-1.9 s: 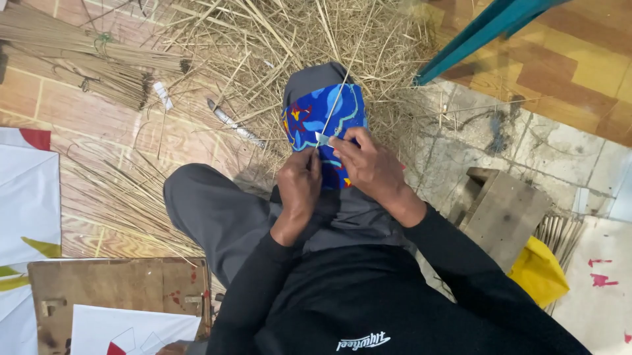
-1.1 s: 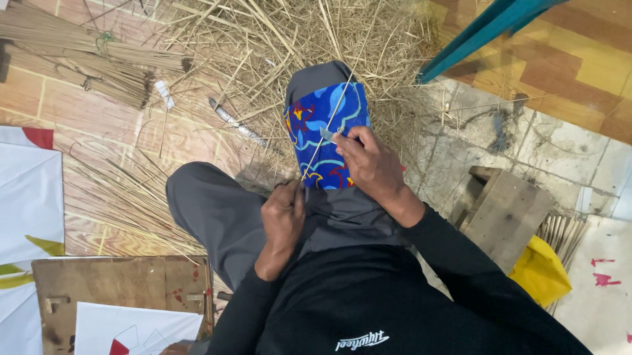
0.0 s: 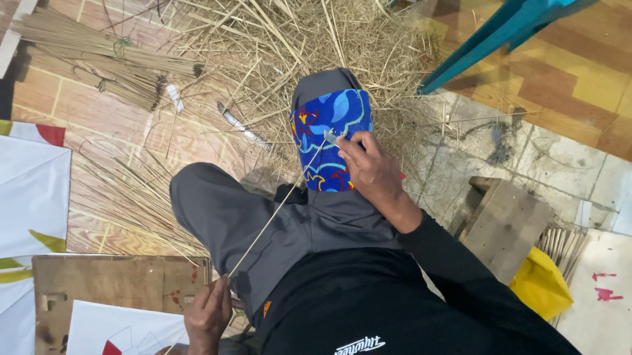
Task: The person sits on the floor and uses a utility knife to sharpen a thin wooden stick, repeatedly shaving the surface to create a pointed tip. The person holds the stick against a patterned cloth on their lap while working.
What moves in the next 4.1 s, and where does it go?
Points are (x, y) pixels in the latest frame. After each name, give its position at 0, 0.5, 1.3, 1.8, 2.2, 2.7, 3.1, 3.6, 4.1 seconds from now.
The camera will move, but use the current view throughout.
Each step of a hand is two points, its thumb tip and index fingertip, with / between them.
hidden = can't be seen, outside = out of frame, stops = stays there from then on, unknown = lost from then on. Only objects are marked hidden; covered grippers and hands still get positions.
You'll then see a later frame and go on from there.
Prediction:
thin wooden stick: (262, 232) (262, 181) (368, 106) (376, 110) (375, 111) (351, 107) (321, 165) (358, 114) (370, 66)
red utility knife: (355, 151) (368, 150) (375, 141) (376, 145) (378, 145) (371, 146) (368, 159) (389, 114) (418, 25)
left hand: (227, 282)/(225, 276) (256, 208)/(260, 204) (332, 169)/(336, 172) (338, 168)/(337, 159) (340, 168)/(341, 162) (325, 157)/(327, 154) (315, 164)/(321, 161) (329, 110)/(324, 93) (373, 75)/(378, 70)
right hand: (343, 153)/(338, 139) (342, 145)/(342, 145) (350, 135)/(345, 136) (354, 140)/(350, 140) (355, 140)/(352, 140) (350, 142)/(357, 128) (353, 151)/(349, 147) (359, 122)/(361, 122) (377, 25)/(376, 28)

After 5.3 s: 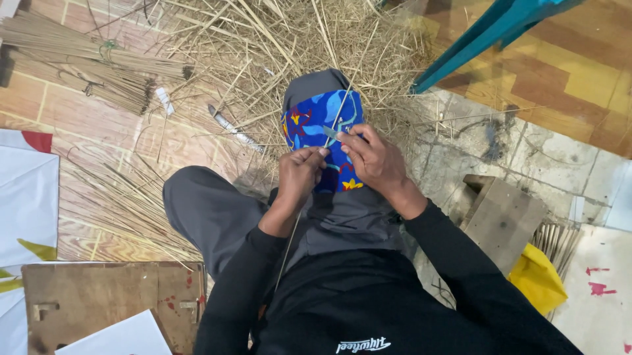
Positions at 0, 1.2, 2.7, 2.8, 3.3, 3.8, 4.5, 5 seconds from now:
thin wooden stick: (327, 144) (304, 193) (357, 112) (364, 115) (361, 108) (322, 157) (313, 179) (293, 216)
red utility knife: (354, 147) (354, 142) (385, 143) (381, 145) (387, 115) (357, 146) (354, 145) (350, 144)
left hand: (322, 151)/(326, 155) (290, 223)/(294, 233) (333, 168)/(333, 164) (338, 174)/(337, 168) (332, 172)/(333, 170) (320, 162)/(322, 163) (311, 184)/(315, 185) (280, 244)/(287, 245)
right hand: (344, 147)/(336, 136) (343, 144)/(340, 132) (365, 133)/(361, 131) (357, 133)/(351, 134) (371, 98)/(360, 103) (344, 146)/(338, 135) (343, 146)/(336, 135) (341, 145)/(339, 128)

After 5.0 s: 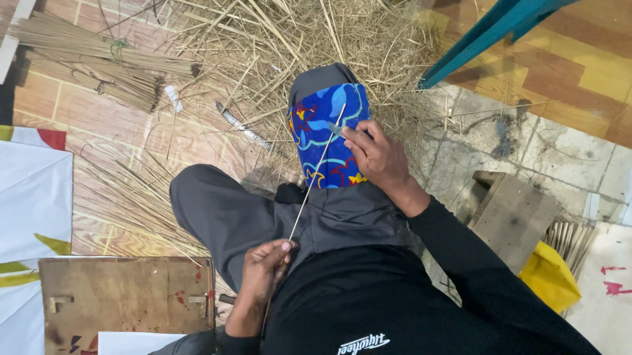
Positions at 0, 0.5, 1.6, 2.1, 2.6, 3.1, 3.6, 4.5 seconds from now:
thin wooden stick: (299, 215) (262, 215) (331, 132) (327, 137) (329, 140) (313, 167) (295, 225) (278, 235)
red utility knife: (357, 143) (372, 132) (362, 136) (359, 141) (359, 141) (346, 146) (346, 151) (362, 149)
left hand: (287, 244)/(294, 244) (261, 236)/(262, 230) (327, 144)/(329, 141) (324, 142)/(327, 144) (325, 146)/(328, 147) (313, 174)/(316, 174) (286, 254)/(290, 252) (280, 268)/(284, 264)
right hand: (348, 144)/(346, 127) (355, 129)/(354, 120) (350, 134)/(348, 115) (347, 143)/(339, 128) (346, 141)/(336, 127) (335, 147)/(324, 133) (334, 153)/(330, 142) (354, 147)/(350, 136)

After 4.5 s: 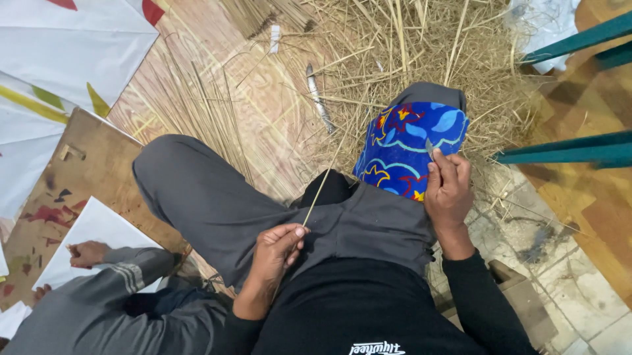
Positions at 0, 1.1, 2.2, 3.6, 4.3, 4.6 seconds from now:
thin wooden stick: (316, 199) (345, 180) (343, 179) (426, 131) (399, 140) (397, 142)
red utility knife: (437, 170) (459, 170) (465, 194) (459, 139) (421, 153) (421, 154)
left hand: (302, 229)/(306, 228) (319, 211)/(323, 210) (324, 202)/(327, 202) (395, 147)/(397, 149) (388, 146)/(389, 150) (389, 147)/(391, 150)
right hand: (432, 164)/(434, 152) (455, 163)/(459, 149) (461, 189)/(470, 176) (449, 119)/(446, 122) (411, 150)/(408, 137) (414, 151)/(406, 135)

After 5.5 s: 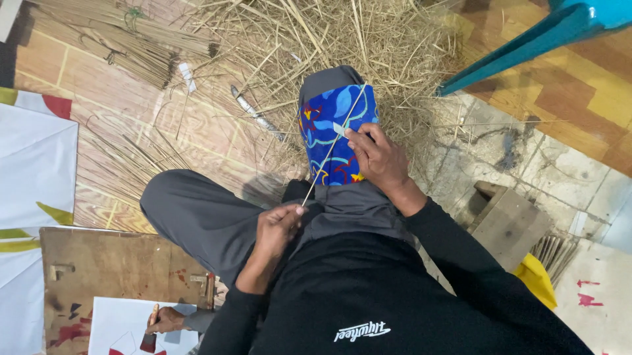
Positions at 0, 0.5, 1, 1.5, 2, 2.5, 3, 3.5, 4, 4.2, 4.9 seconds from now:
thin wooden stick: (312, 187) (292, 213) (255, 205) (337, 121) (354, 121) (346, 127) (329, 156) (303, 180) (336, 139) (347, 136) (339, 133)
red utility knife: (362, 145) (361, 144) (360, 145) (370, 147) (370, 135) (367, 142) (366, 139) (370, 137) (379, 140) (380, 149) (361, 147)
left hand: (301, 208)/(304, 216) (272, 247)/(279, 248) (253, 219)/(257, 216) (332, 131)/(333, 131) (336, 149)/(338, 146) (335, 140)/(338, 142) (318, 173)/(321, 174) (294, 199)/(300, 199) (334, 144)/(336, 149) (343, 151)/(343, 149) (335, 140)/(339, 145)
right hand: (350, 144)/(344, 133) (351, 146)/(346, 132) (350, 146)/(345, 134) (361, 144)/(356, 130) (349, 125)/(354, 125) (357, 142)/(350, 130) (357, 141)/(351, 128) (365, 134)/(360, 122) (372, 132)/(365, 124) (361, 139)/(358, 134) (353, 147)/(345, 137)

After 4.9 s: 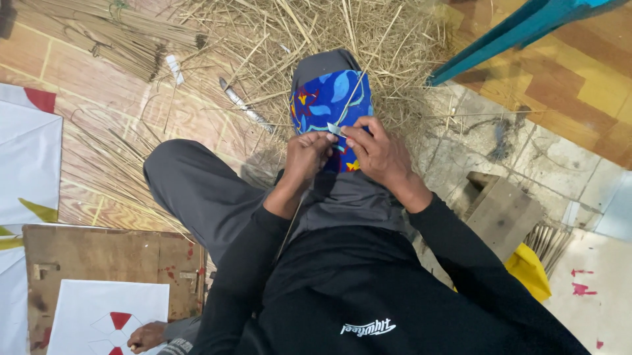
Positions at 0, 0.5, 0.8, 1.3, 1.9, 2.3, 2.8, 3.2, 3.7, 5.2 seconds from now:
thin wooden stick: (335, 128) (325, 148) (301, 198) (261, 232) (257, 234) (280, 176) (362, 122) (356, 125) (337, 124) (338, 122)
red utility knife: (357, 141) (357, 139) (360, 136) (357, 138) (355, 139) (352, 137) (374, 143) (366, 144) (359, 140) (356, 139)
left hand: (331, 135)/(335, 140) (318, 159)/(322, 166) (289, 217)/(293, 230) (254, 272)/(262, 271) (256, 257)/(259, 253) (277, 195)/(279, 192) (337, 161)/(339, 158) (332, 166)/(333, 162) (325, 151)/(326, 150) (325, 147)/(330, 150)
right hand: (349, 141)/(341, 131) (347, 140)/(342, 126) (352, 137)/(348, 124) (351, 139)/(347, 128) (350, 141)/(346, 130) (346, 139)/(343, 128) (354, 133)/(352, 131) (345, 137)/(342, 138) (351, 136)/(350, 121) (348, 136)/(345, 121)

